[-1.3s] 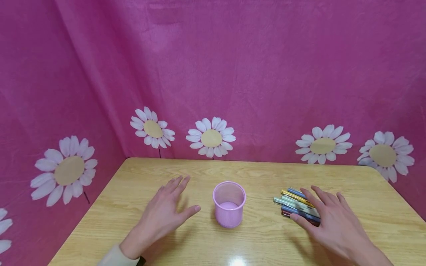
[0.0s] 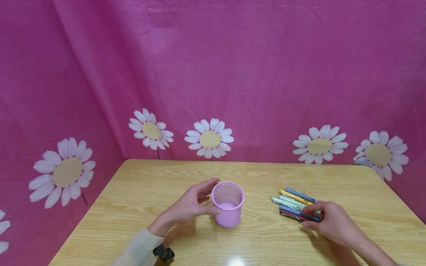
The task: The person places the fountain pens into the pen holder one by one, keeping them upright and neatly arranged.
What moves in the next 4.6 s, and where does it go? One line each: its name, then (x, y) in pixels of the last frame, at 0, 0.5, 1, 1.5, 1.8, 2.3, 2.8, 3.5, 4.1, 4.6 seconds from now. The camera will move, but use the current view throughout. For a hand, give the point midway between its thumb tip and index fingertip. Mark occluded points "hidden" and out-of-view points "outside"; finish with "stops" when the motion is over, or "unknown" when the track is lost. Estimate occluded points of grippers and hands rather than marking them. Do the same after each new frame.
dark red fountain pen: (303, 220) (302, 221) (300, 223) (297, 224) (297, 224) (290, 224) (289, 225) (288, 226) (286, 226) (285, 216)
right hand: (299, 214) (296, 218) (295, 221) (291, 221) (291, 222) (284, 221) (283, 223) (282, 223) (279, 224) (279, 216)

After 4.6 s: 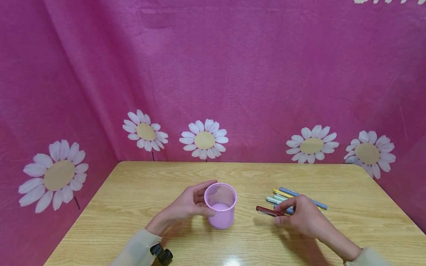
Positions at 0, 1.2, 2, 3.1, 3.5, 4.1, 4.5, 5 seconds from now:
dark red fountain pen: (279, 215) (271, 193) (257, 181) (233, 168) (226, 172) (222, 178) (220, 184) (220, 188)
right hand: (273, 215) (265, 191) (254, 178) (233, 165) (227, 169) (223, 175) (221, 180) (220, 184)

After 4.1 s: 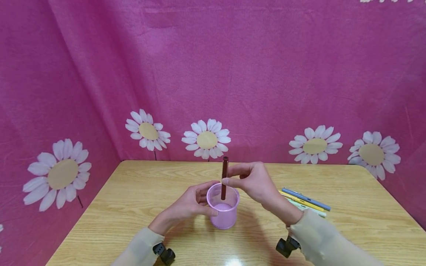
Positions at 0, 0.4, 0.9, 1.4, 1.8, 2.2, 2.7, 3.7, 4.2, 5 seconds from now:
dark red fountain pen: (224, 178) (223, 184) (222, 188) (221, 191) (221, 192) (220, 194) (219, 197) stops
right hand: (225, 175) (224, 180) (222, 184) (221, 187) (221, 188) (220, 190) (220, 191) (248, 192) (266, 197) (287, 208)

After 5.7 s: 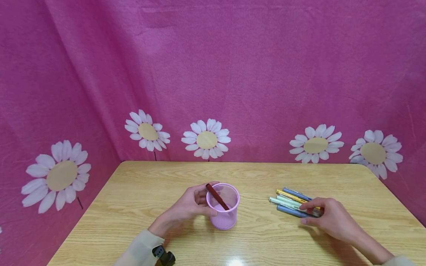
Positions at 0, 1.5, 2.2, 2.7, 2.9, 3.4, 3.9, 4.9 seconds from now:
blue fountain pen: (302, 215) (293, 220) (288, 222) (282, 224) (281, 224) (280, 224) (281, 219) (277, 214)
right hand: (298, 212) (290, 216) (282, 219) (277, 220) (275, 220) (273, 221) (274, 217) (271, 212)

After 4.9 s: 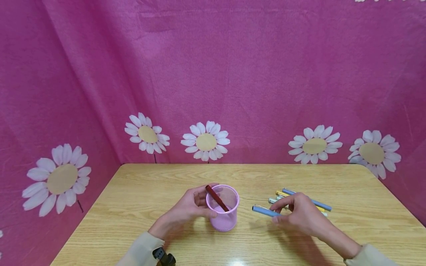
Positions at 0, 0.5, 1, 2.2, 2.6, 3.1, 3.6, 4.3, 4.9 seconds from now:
blue fountain pen: (276, 215) (274, 209) (270, 202) (247, 181) (237, 178) (228, 179) (225, 186) (223, 192) (224, 196)
right hand: (270, 213) (269, 208) (265, 198) (244, 178) (235, 175) (227, 176) (224, 181) (223, 188) (223, 193)

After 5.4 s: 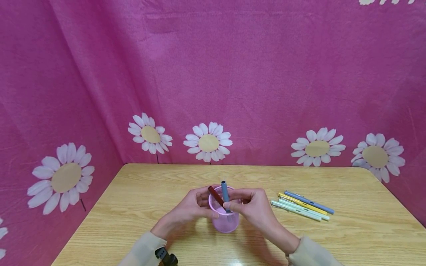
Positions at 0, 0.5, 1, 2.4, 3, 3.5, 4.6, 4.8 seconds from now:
right hand: (226, 197) (225, 199) (233, 193) (276, 203) (288, 213) (295, 215) (291, 208) (290, 208)

